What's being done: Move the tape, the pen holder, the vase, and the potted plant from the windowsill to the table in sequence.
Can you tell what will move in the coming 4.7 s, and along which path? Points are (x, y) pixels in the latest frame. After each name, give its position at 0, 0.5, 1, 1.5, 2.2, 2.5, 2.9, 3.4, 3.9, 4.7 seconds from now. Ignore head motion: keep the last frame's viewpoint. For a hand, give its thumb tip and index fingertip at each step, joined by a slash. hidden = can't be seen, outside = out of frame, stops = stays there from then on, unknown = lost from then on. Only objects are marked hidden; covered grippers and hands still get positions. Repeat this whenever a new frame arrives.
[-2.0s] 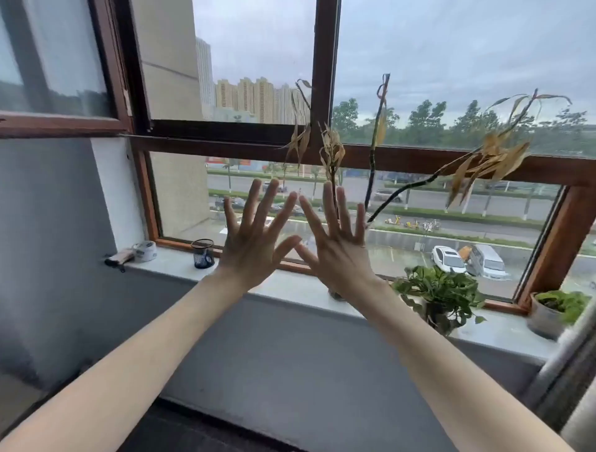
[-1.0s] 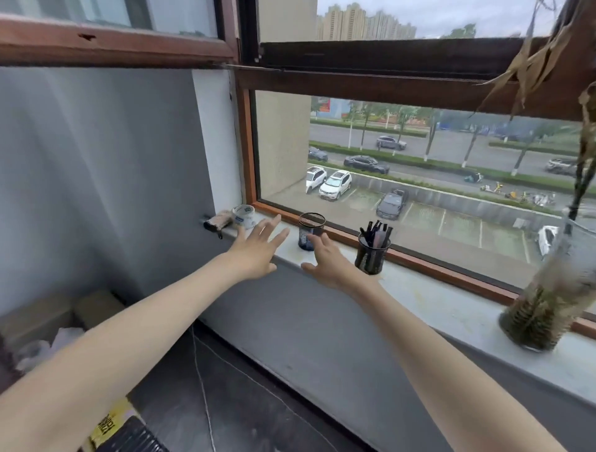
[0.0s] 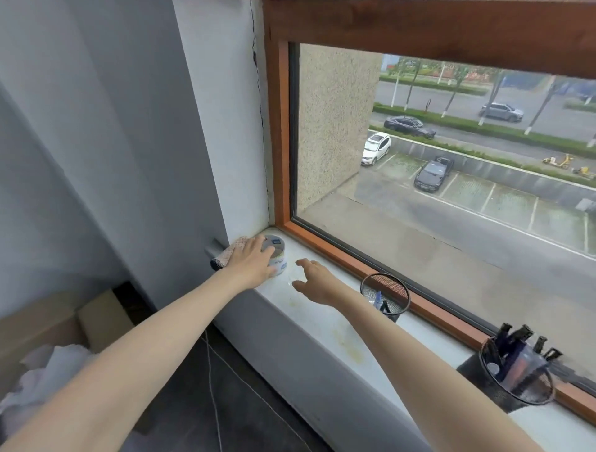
white tape roll: (274, 252) (279, 251) (299, 281) outside outside outside outside outside stops
left hand: (276, 265)/(270, 248) (269, 259)/(277, 254) (275, 313)/(283, 305) outside outside outside outside outside outside (393, 345)/(391, 294)
right hand: (294, 280)/(298, 260) (292, 271)/(296, 248) (303, 304)/(310, 292) outside outside outside outside outside outside (446, 397)/(427, 361)

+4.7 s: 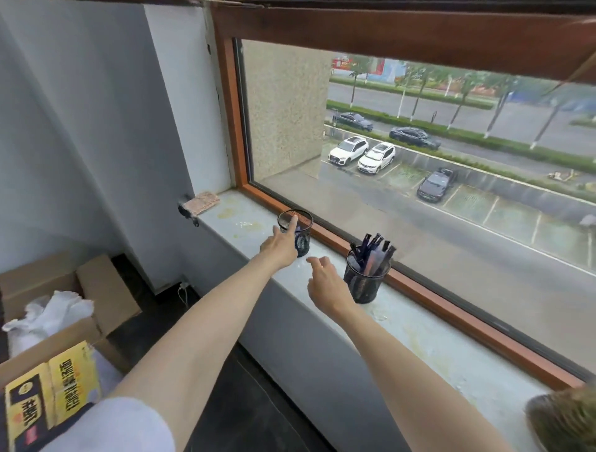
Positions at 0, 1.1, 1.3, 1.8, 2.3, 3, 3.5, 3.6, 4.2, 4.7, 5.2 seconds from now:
black mesh holder with small blue and white items: (297, 232) (138, 320) outside outside outside outside stops
left hand: (289, 247)/(293, 214) (95, 323)/(99, 298) outside outside outside outside (56, 395)/(64, 394) (128, 360)/(135, 356) (339, 278)/(338, 269) (361, 265)/(362, 265) (348, 254)/(354, 252)
right hand: (317, 277)/(310, 258) (129, 342)/(136, 348) outside outside outside outside (146, 376)/(134, 390) (213, 353)/(207, 358) (369, 296)/(382, 285) (346, 280)/(372, 267) (348, 266)/(383, 256)

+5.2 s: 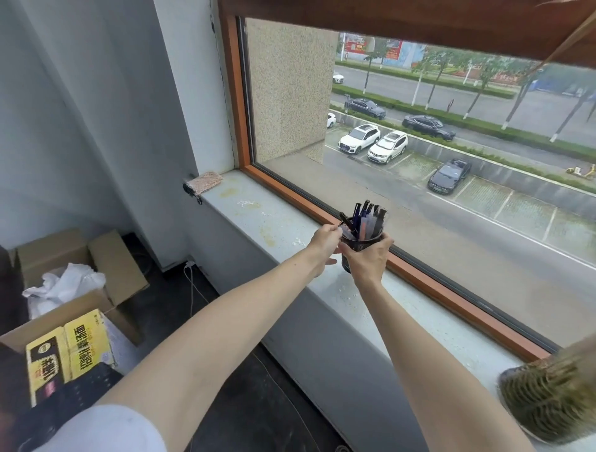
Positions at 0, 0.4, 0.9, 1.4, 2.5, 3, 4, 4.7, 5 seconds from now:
black mesh holder full of pens: (361, 244) (300, 244) (91, 289) outside outside outside stops
glass vase with bamboo stalks: (554, 391) (554, 391) (554, 391) (554, 391) (554, 391) (554, 391) (554, 391) (554, 391) outside
left hand: (339, 230)/(344, 229) (282, 227)/(283, 228) (73, 293)/(72, 277) outside outside outside (348, 436)/(348, 426) (546, 395)/(544, 357) outside
right hand: (339, 243)/(373, 235) (283, 245)/(309, 226) (65, 310)/(115, 263) outside outside outside outside outside outside

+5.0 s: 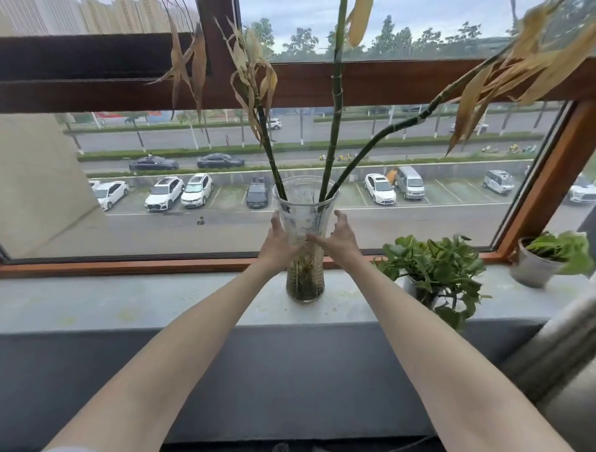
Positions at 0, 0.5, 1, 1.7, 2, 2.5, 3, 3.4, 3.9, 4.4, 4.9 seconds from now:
glass vase with bamboo stalks: (304, 242) (306, 240) (296, 232) (223, 330) outside outside hidden hidden hidden hidden hidden
left hand: (310, 244)/(279, 212) (320, 244)/(284, 219) (318, 232)/(276, 211) (248, 330)/(186, 299) outside/(72, 437) unknown
right hand: (304, 234)/(336, 211) (298, 242)/(309, 212) (286, 232)/(301, 206) (190, 351)/(227, 280) outside/(142, 391) unknown

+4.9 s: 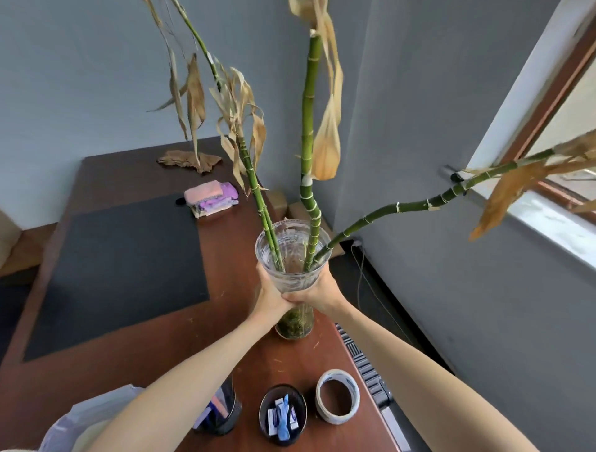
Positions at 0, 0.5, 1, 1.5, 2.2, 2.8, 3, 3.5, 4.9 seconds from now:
left hand: (310, 299)/(272, 258) (306, 303)/(266, 260) (293, 301)/(257, 265) (285, 312)/(265, 279) (435, 430)/(429, 403) outside unknown
right hand: (283, 299)/(307, 256) (279, 301)/(305, 260) (288, 306)/(306, 268) (316, 319)/(326, 295) outside outside unknown

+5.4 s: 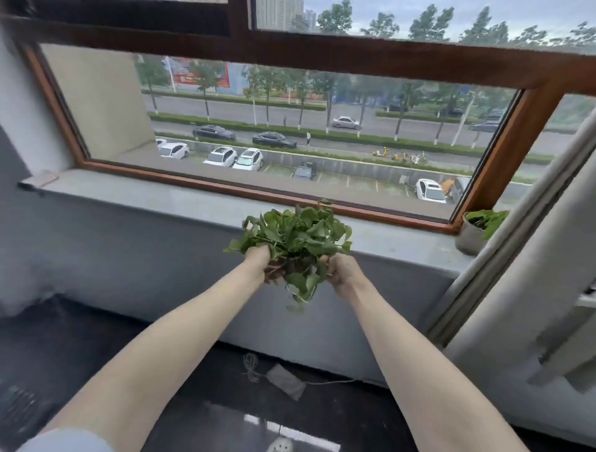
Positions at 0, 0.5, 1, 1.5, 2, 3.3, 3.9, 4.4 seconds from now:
leafy green potted plant: (295, 247) (125, 329) outside outside outside outside outside outside
left hand: (270, 249)/(279, 254) (88, 338)/(108, 344) outside outside unknown
right hand: (332, 276)/(324, 263) (186, 334)/(177, 331) outside outside outside outside outside outside

